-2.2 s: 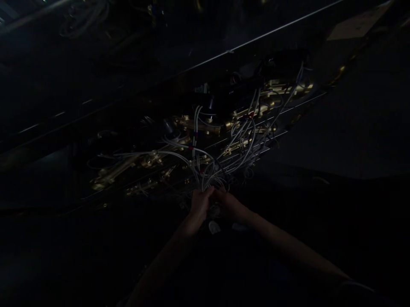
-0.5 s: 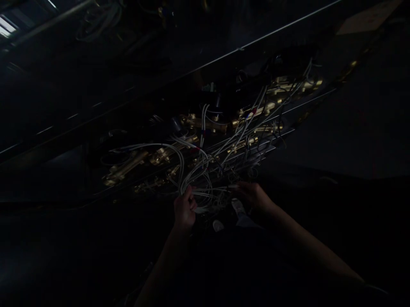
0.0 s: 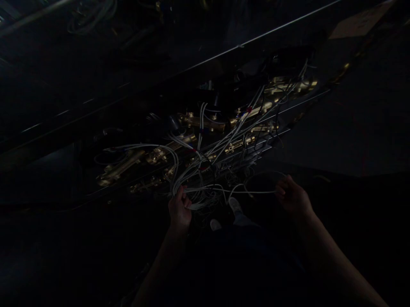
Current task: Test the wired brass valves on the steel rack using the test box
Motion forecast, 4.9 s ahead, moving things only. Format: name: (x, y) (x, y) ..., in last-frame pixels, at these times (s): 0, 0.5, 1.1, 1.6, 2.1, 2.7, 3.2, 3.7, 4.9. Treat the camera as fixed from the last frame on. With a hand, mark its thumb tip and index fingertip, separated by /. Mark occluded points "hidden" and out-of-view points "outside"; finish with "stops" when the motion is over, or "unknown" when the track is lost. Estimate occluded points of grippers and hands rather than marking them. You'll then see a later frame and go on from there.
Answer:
bundle of grey cables with metal probes: (189, 192) (194, 185) (181, 183) (160, 178) (202, 194) (230, 208) (230, 216) (212, 206) (221, 208)
left hand: (184, 184)/(186, 188) (198, 182)/(200, 187) (176, 176)/(177, 182) (138, 162)/(138, 164) (194, 196)/(188, 190) (226, 211)/(233, 209) (233, 231)/(224, 227) (218, 219)/(211, 217) (224, 228)/(221, 215)
right hand: (283, 176)/(285, 183) (235, 197)/(234, 182) (206, 217)/(209, 217) (269, 208)/(267, 208) (260, 207)/(262, 216) (253, 224)/(249, 222) (261, 206)/(256, 210) (273, 200)/(270, 194) (247, 221)/(229, 189)

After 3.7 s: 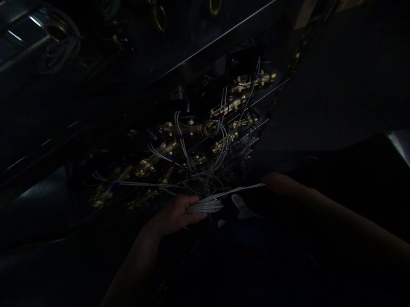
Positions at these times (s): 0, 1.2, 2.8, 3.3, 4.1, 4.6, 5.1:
bundle of grey cables with metal probes: (204, 206) (210, 205) (216, 223) (212, 206) (213, 200) (204, 198) (197, 196)
left hand: (205, 215)/(200, 215) (212, 222)/(211, 212) (214, 198)/(218, 207) (224, 201)/(220, 204) (229, 219)/(226, 214) unknown
right hand: (262, 188)/(258, 183) (235, 212)/(217, 186) (281, 256)/(282, 247) (237, 210)/(220, 199) (225, 208)/(217, 195) unknown

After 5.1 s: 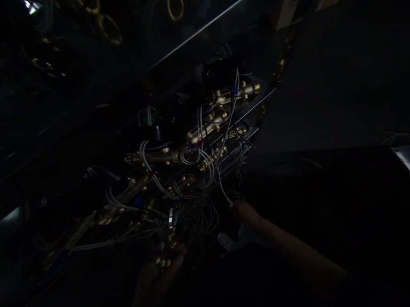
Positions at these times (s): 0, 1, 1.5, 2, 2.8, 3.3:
bundle of grey cables with metal probes: (183, 230) (222, 236) (212, 238) (166, 241) (189, 246) (204, 231)
left hand: (187, 240)/(186, 237) (238, 228)/(240, 229) (227, 236)/(231, 226) (159, 216)/(163, 217) (186, 229)/(191, 225) (216, 239)/(219, 249)
right hand: (234, 208)/(234, 207) (238, 275)/(246, 276) (259, 297)/(268, 297) (335, 229)/(341, 237) (279, 247)/(286, 248) (217, 247)/(215, 247)

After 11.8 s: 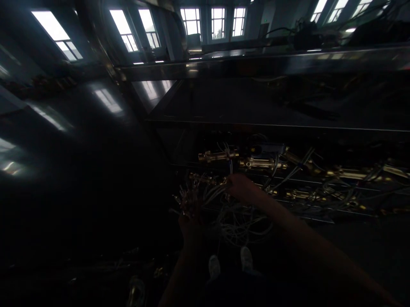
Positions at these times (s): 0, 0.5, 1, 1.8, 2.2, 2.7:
bundle of grey cables with metal probes: (208, 209) (220, 213) (221, 220) (222, 213) (273, 221) (338, 244)
left hand: (199, 199)/(198, 200) (210, 183)/(208, 184) (219, 206)/(218, 215) (215, 202)/(215, 207) (276, 205)/(269, 201) (367, 251)/(353, 244)
right hand: (224, 187)/(225, 188) (226, 208)/(226, 207) (232, 206)/(232, 209) (283, 211)/(290, 218) (340, 260)/(348, 269) (384, 277)/(392, 303)

